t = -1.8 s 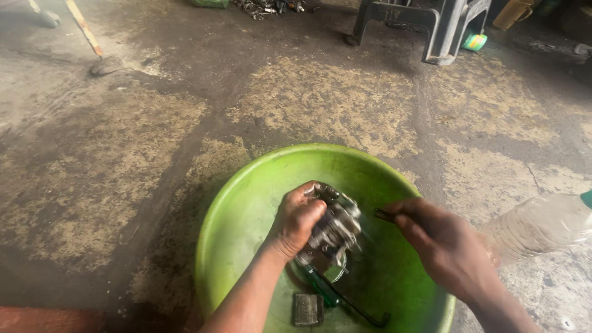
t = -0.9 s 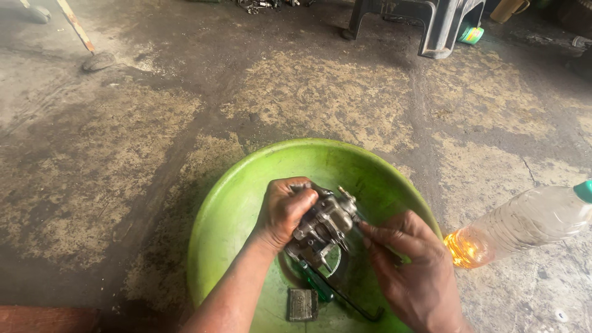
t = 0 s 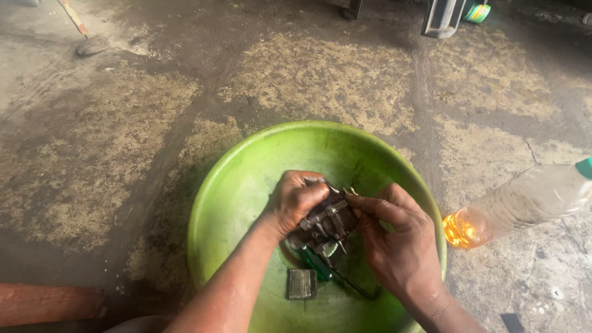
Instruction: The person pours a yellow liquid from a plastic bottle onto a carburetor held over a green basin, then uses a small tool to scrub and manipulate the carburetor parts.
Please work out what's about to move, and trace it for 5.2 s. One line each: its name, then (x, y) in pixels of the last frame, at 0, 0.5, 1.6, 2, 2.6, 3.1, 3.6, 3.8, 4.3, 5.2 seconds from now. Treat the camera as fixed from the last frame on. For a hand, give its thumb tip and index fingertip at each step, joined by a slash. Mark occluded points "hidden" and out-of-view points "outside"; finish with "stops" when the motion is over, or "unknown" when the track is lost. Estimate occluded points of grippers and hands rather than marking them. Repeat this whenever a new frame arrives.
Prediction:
metal carburetor: (325, 218) (306, 198) (341, 205) (344, 205) (345, 213) (339, 205) (333, 201) (322, 190) (338, 203) (334, 202)
small dark scrubbing brush: (346, 196) hidden (358, 201) (353, 196) (371, 193) (364, 190) (374, 200) (368, 198) (351, 194) (362, 188)
left hand: (330, 184)/(315, 203) (287, 167)/(293, 179) (363, 237)/(355, 185) (366, 239)/(360, 181) (354, 245)/(352, 187) (348, 235)/(335, 183) (345, 227)/(333, 185) (333, 213)/(316, 169) (347, 225)/(341, 179) (341, 227)/(329, 175)
right hand: (360, 216)/(354, 201) (374, 216)/(374, 189) (370, 210)/(364, 199) (372, 209)/(362, 201) (389, 205)/(375, 196) (371, 203)/(363, 195) (377, 207)/(373, 200) (347, 245)/(350, 239) (368, 203)/(359, 193) (367, 196)/(361, 186)

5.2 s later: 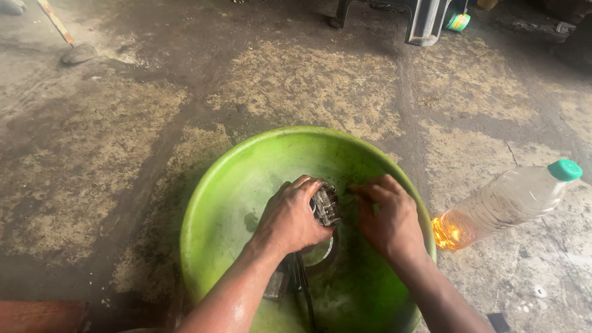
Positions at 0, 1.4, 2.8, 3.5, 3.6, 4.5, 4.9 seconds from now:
metal carburetor: (324, 205) (323, 200) (323, 206) (330, 212) (326, 210) (301, 186) (320, 197)
left hand: (331, 230)/(319, 179) (336, 221)/(322, 177) (326, 230)/(329, 170) (322, 237)/(343, 173) (316, 234)/(344, 174) (317, 197)/(299, 173) (330, 225)/(320, 174)
right hand: (357, 199)/(351, 189) (354, 200)/(351, 191) (369, 201)/(362, 190) (368, 200)/(357, 192) (357, 208)/(350, 198) (334, 258)/(334, 260) (368, 199)/(361, 189)

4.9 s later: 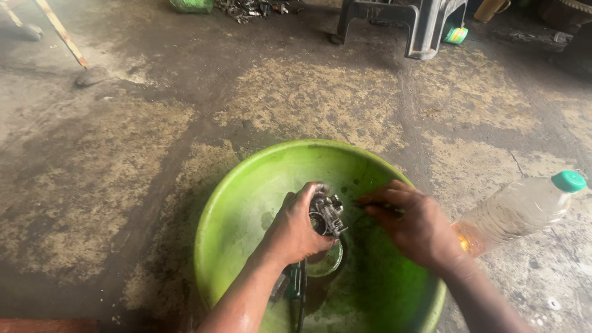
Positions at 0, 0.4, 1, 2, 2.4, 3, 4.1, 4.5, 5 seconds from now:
metal carburetor: (325, 213) (337, 218) (338, 219) (339, 198) (298, 186) (323, 206) (314, 209) (296, 193) (311, 203)
small dark scrubbing brush: (361, 203) (349, 198) hidden (374, 178) (361, 187) (341, 201) (345, 210) (338, 207) (329, 202)
left hand: (336, 240)/(325, 190) (343, 238)/(335, 180) (336, 241)/(343, 185) (341, 220)/(308, 171) (291, 188)/(269, 174) (315, 187)/(313, 170) (310, 196)/(301, 170) (273, 183)/(268, 163) (298, 194)/(285, 192)
right hand: (372, 214)/(365, 204) (353, 204)/(358, 191) (347, 213)/(350, 201) (383, 187)/(360, 183) (327, 252)/(322, 245) (365, 218)/(351, 200) (360, 214)/(348, 200) (346, 246)/(344, 243) (335, 212)/(336, 201)

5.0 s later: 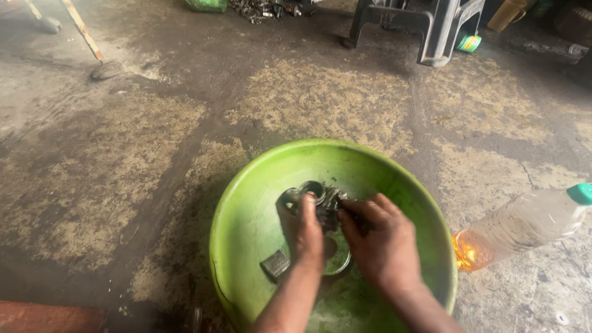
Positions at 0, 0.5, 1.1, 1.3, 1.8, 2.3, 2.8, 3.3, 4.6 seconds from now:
metal carburetor: (320, 203) (320, 201) (328, 201) (327, 201) (330, 201) (332, 202) (337, 215) (329, 211) (331, 208)
small dark scrubbing brush: (340, 203) (337, 212) hidden hidden hidden (357, 204) (372, 202) (363, 205) hidden
left hand: (308, 194)/(295, 192) (299, 186)/(281, 191) (332, 202)/(289, 191) (325, 195)/(287, 191) (325, 194)/(285, 186) (329, 197)/(298, 186) (324, 205)/(317, 188) (317, 200)/(311, 180) (299, 196)/(326, 203)
right hand: (346, 214)/(348, 203) (350, 221)/(350, 206) (359, 209)/(361, 196) (352, 225)/(351, 211) (369, 207)/(366, 196) (365, 210)/(364, 201) (379, 203)/(377, 200) (371, 211)/(369, 200) (344, 223)/(345, 211)

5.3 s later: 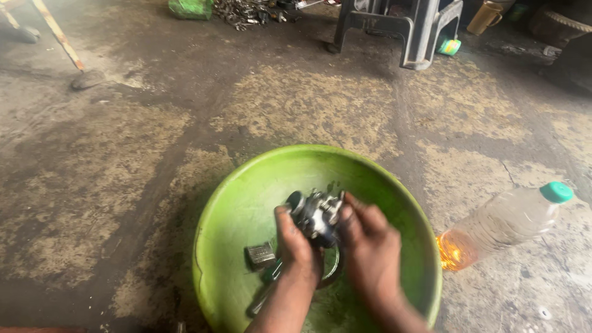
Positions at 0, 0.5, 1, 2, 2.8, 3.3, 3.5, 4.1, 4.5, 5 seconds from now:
metal carburetor: (316, 216) (322, 224) (313, 222) (299, 204) (306, 213) (310, 219) (312, 218) (311, 218) (310, 218) (303, 213)
small dark scrubbing brush: (341, 197) (346, 198) (333, 210) hidden (337, 203) (344, 205) (341, 216) (336, 221) (334, 213) (332, 217)
left hand: (281, 206)/(307, 200) (275, 213)/(304, 209) (289, 193)/(316, 191) (268, 196)/(281, 185) (278, 200)/(291, 177) (287, 207)/(301, 174) (296, 209)/(302, 174) (297, 213)/(306, 175) (293, 213)/(301, 173) (284, 204)/(284, 172)
right hand: (345, 215)/(347, 201) (353, 209)/(349, 197) (342, 220)/(336, 213) (326, 278)/(319, 265) (359, 222)/(347, 204) (352, 214)/(343, 196) (356, 217)/(355, 204) (345, 226)/(344, 218) (342, 224)/(336, 212) (343, 226)/(339, 217)

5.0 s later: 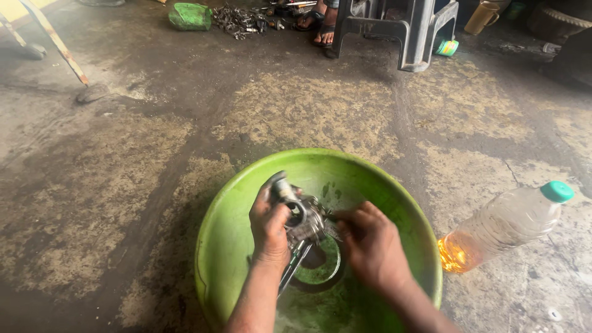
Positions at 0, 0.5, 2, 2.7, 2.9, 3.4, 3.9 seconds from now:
metal carburetor: (303, 215) (306, 209) (317, 219) (313, 218) (314, 218) (315, 218) (308, 216)
small dark scrubbing brush: (332, 218) hidden (356, 206) (340, 228) (338, 222) (342, 223) hidden
left hand: (284, 206)/(283, 174) (285, 196)/(267, 183) (302, 209)/(297, 195) (304, 211)/(297, 191) (303, 207)/(300, 192) (308, 210)/(304, 195) (295, 205)/(290, 191)
right hand: (344, 227)/(340, 218) (340, 282)/(329, 276) (368, 211)/(366, 204) (348, 231)/(345, 233) (346, 230)/(343, 222) (349, 228)/(348, 226) (348, 230)/(344, 219)

